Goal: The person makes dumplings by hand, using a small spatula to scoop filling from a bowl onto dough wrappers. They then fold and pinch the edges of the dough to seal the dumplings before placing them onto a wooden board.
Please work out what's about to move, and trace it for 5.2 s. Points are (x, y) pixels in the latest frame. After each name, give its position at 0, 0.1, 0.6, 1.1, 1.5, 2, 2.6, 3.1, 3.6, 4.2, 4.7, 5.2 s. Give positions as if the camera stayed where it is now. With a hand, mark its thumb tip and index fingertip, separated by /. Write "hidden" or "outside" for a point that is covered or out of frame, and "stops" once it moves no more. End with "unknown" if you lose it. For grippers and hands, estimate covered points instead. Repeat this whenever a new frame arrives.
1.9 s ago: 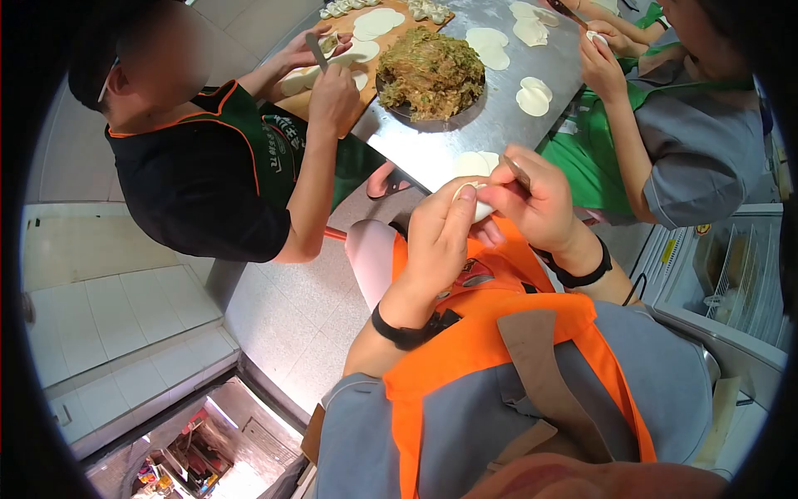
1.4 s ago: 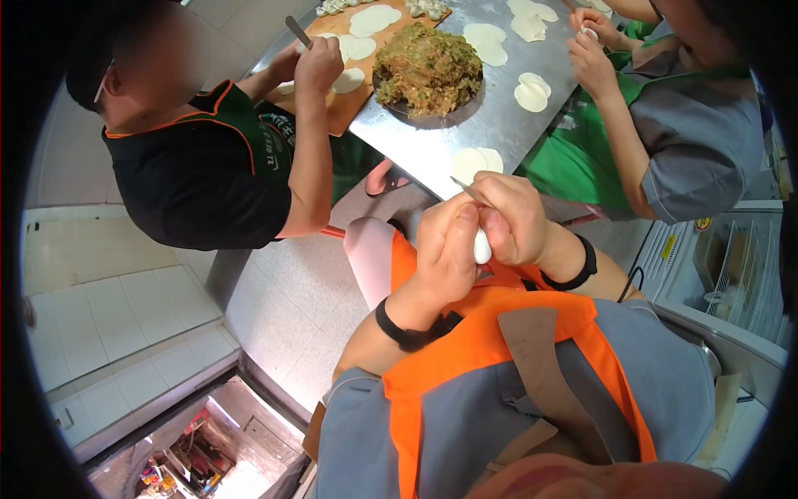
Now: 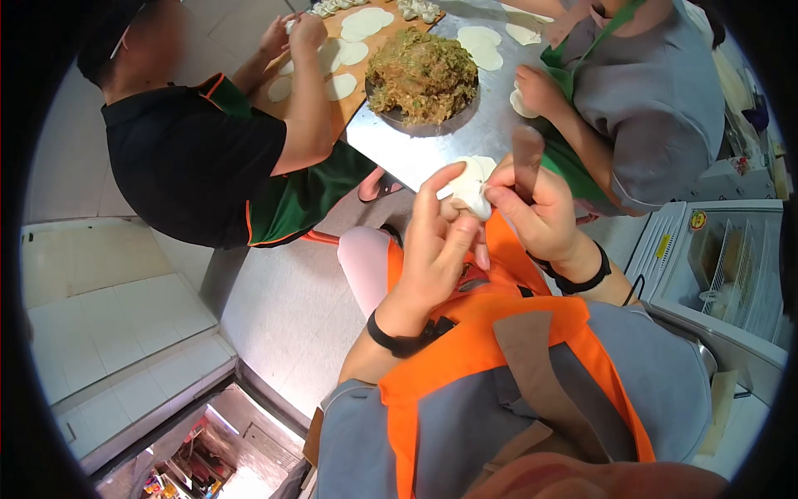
small metal spatula: (526, 162) (500, 170) (474, 9) (478, 14) (481, 17) (500, 141) (452, 125) (419, 124) (414, 124) (432, 170) (496, 155) (494, 219)
white dumpling wrapper: (470, 195) (473, 193) (463, 33) (410, 17) hidden hidden hidden hidden hidden hidden hidden hidden
white dumpling wrapper: (468, 167) (468, 167) (468, 167) (468, 167) (464, 169) (474, 183) (453, 173) (414, 135) (409, 137) (428, 177) (453, 211) (481, 235)
left hand: (478, 212)/(471, 187) (488, 211)/(479, 176) (461, 163)/(457, 153) (462, 166)/(458, 157) (451, 163)/(454, 161) (456, 173)/(458, 170) (443, 163)/(456, 156) (389, 112)/(407, 115) (386, 118)/(405, 120) (404, 156)/(429, 152) (477, 218)/(460, 193) (472, 221)/(488, 206)
right hand: (489, 197)/(491, 195) (490, 189)/(491, 182) (470, 26)/(474, 27) (412, 14)/(415, 12) (478, 36)/(478, 40) (489, 170)/(484, 172) (463, 134)/(457, 125) (436, 134)/(424, 125) (438, 133)/(426, 125) (457, 176)/(455, 167) (479, 187)/(478, 183) (487, 218)/(502, 214)

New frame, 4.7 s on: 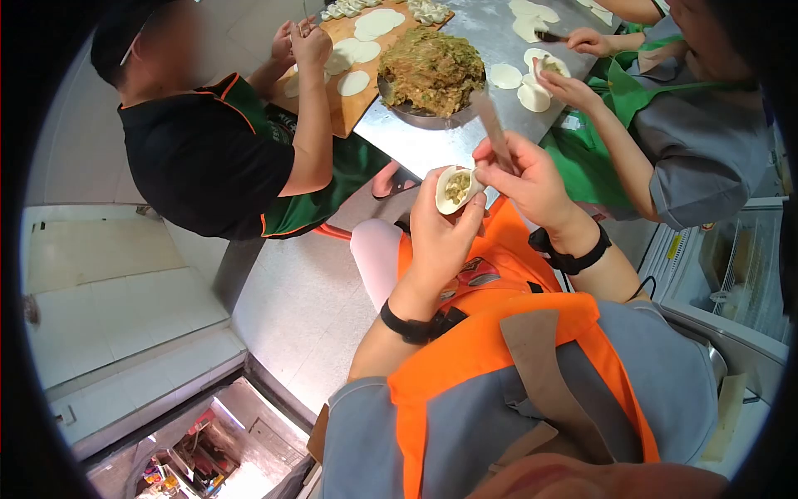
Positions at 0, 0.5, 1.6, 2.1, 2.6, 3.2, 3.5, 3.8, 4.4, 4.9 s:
small metal spatula: (496, 135) (495, 194) (510, 109) (483, 61) (481, 33) (479, 11) (490, 122) (499, 115) (455, 110) (441, 108)
white dumpling wrapper: (456, 188) (483, 209) (476, 153) (473, 95) (409, 13) hidden hidden hidden hidden hidden
white dumpling wrapper: (491, 168) (491, 168) (491, 168) (491, 168) (493, 169) (479, 163) (478, 157) (489, 160) (441, 135) (438, 127)
left hand: (480, 197)/(464, 172) (473, 193)/(490, 181) (462, 152)/(461, 141) (461, 118)/(463, 123) (488, 156)/(479, 140) (473, 151)/(467, 145) (461, 144)/(453, 137) (450, 157)/(459, 153) (420, 122)/(436, 122) (410, 113)/(428, 114)
right hand: (481, 165)/(480, 162) (488, 193)/(503, 189) (489, 141)/(485, 142) (480, 81)/(482, 88) (410, 13)/(412, 11) (477, 28)/(481, 35) (492, 146)/(490, 153) (487, 149)/(484, 148) (474, 118)/(463, 111) (467, 116)/(455, 107)

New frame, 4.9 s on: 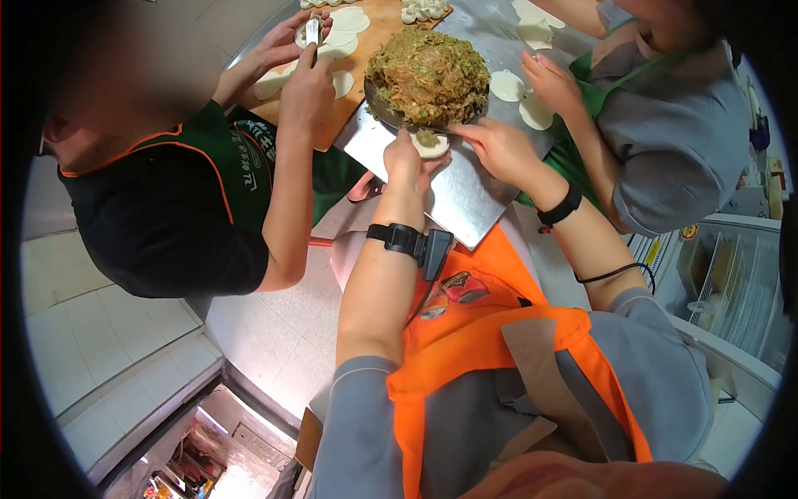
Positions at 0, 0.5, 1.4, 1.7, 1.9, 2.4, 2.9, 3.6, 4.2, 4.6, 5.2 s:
small metal spatula: (441, 128) (442, 173) (506, 199) (535, 213) (544, 226) (501, 310) (532, 277) (574, 221) (509, 218) outside hidden
white dumpling wrapper: (430, 142) (415, 163) (477, 241) (471, 269) (482, 283) (513, 350) (494, 340) (504, 291) (504, 276) (481, 28) (420, 20)
left hand: (402, 128)/(422, 129) (392, 155)/(413, 149) (487, 244)/(488, 233) (499, 278)/(490, 255) (495, 284)/(499, 256) (508, 333)/(528, 330) (477, 316)/(499, 271) (481, 296)/(482, 290) (491, 264)/(487, 258) (460, 178)/(456, 177) (455, 175)/(452, 177)
right hand: (472, 140)/(457, 128) (479, 188)/(463, 176) (500, 232)/(499, 221) (502, 257)/(502, 248) (503, 262)/(507, 256) (506, 339)/(503, 313) (519, 324)/(507, 313) (528, 281)/(518, 274) (512, 256)/(516, 252) (490, 20)/(495, 20) (425, 17)/(429, 16)

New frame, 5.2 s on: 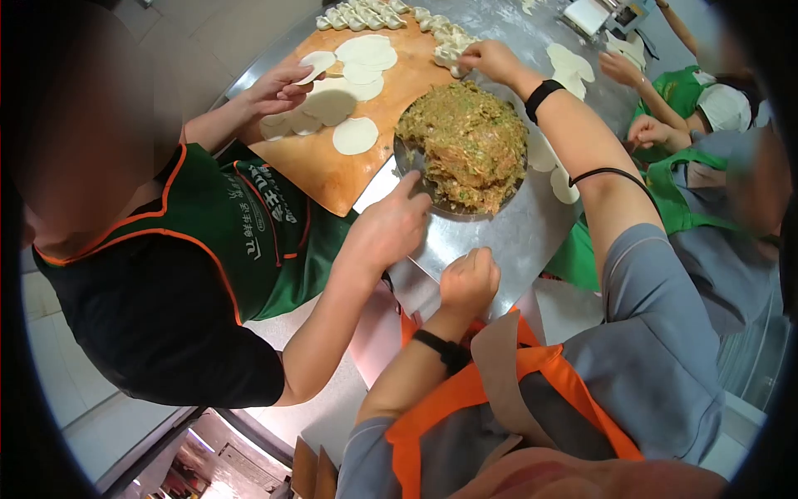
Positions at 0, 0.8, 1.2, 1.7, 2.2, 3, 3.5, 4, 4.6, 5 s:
small metal spatula: hidden hidden (524, 212) (477, 254) (495, 258) (540, 240) (550, 305) (582, 342) (554, 431) (580, 405)
white dumpling wrapper: hidden (547, 218) (468, 273) (458, 242) (455, 249) (477, 248) (531, 328) (524, 385) (561, 456) (550, 456)
left hand: (487, 262)/(485, 265) (500, 276)/(507, 279) (462, 259)/(475, 251) (433, 229)/(467, 219) (428, 234)/(461, 223) (456, 233)/(488, 226) (525, 320)/(538, 310) (554, 397)/(550, 379) (566, 453)/(580, 441) (557, 452)/(575, 428)
right hand: (464, 62)/(467, 61) (551, 221)/(555, 218) (550, 232)/(540, 215) (506, 273)/(488, 258) (522, 271)/(512, 266) (552, 266)/(549, 261) (552, 317)/(551, 312) (552, 367)/(555, 356) (565, 446)/(561, 432) (558, 439)/(553, 424)

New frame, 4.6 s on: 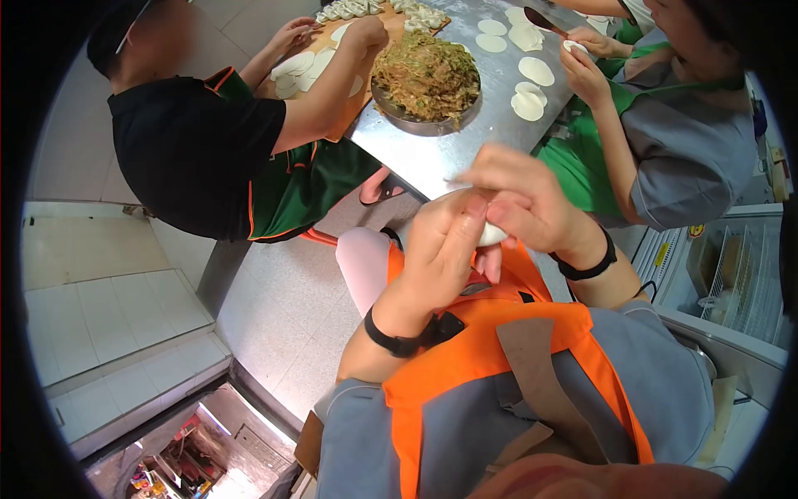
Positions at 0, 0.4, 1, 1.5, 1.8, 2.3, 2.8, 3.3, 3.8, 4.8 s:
small metal spatula: (459, 180) (483, 158) (515, 131) (480, 116) (462, 16) hidden hidden hidden (480, 137) (453, 129)
white dumpling wrapper: (490, 231) (480, 239) (465, 170) (470, 155) (456, 48) (394, 8) hidden hidden hidden hidden
white dumpling wrapper: hidden hidden hidden hidden hidden hidden hidden (488, 142) (463, 169) (446, 186)
small stack of dumpling wrappers: (529, 101) (529, 101) (529, 101) (529, 101) (529, 101) (529, 101) (529, 101) (503, 116) (458, 158) (458, 158)
left hand: (475, 196)/(514, 220) (465, 197)/(492, 190) (472, 180)/(450, 159) (455, 156)/(452, 149) (454, 136)/(445, 127) (458, 158)/(454, 157) (461, 159)/(457, 158) (456, 185)/(457, 184) (453, 172)/(454, 171) (445, 177)/(452, 173)
right hand: (484, 208)/(475, 193) (477, 204)/(474, 200) (489, 157)/(485, 151) (476, 145)/(473, 145) (466, 36)/(471, 44) (395, 4)/(398, 1) (461, 34)/(468, 38) (494, 126)/(507, 123) (466, 162)/(465, 156) (473, 142)/(475, 139)

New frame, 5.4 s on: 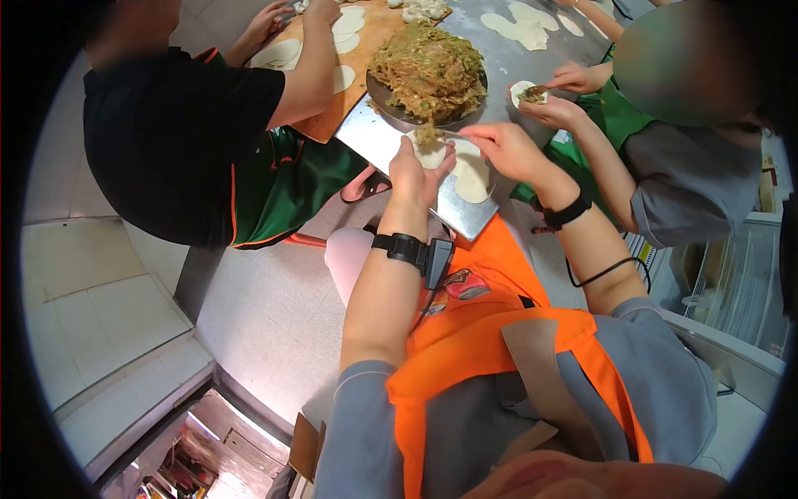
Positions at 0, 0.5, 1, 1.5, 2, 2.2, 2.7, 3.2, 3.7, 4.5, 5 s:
small metal spatula: (451, 135) (450, 157) (472, 121) (481, 138) (475, 161) (463, 201) (491, 172) (542, 200) (506, 247) (563, 181) (538, 89)
white dumpling wrapper: (428, 148) (429, 140) (440, 137) (441, 144) (442, 169) (459, 184) (477, 212) (487, 246) (529, 308) (518, 237) (514, 136)
left hand: (404, 139)/(428, 134) (403, 132)/(435, 123) (417, 126)/(439, 126) (417, 131)/(443, 121) (415, 154)/(443, 140) (425, 168)/(455, 159) (480, 211)/(487, 203) (508, 246)/(507, 215) (524, 285)/(553, 287) (522, 249)/(503, 214) (481, 148)/(480, 143)
right hand: (474, 139)/(464, 133) (475, 163)/(466, 162) (489, 134)/(487, 129) (505, 158)/(495, 144) (503, 190)/(496, 177) (497, 195)/(492, 188) (500, 200)/(499, 189) (513, 230)/(516, 224) (525, 286)/(513, 265) (539, 223)/(532, 219) (531, 123)/(526, 125)

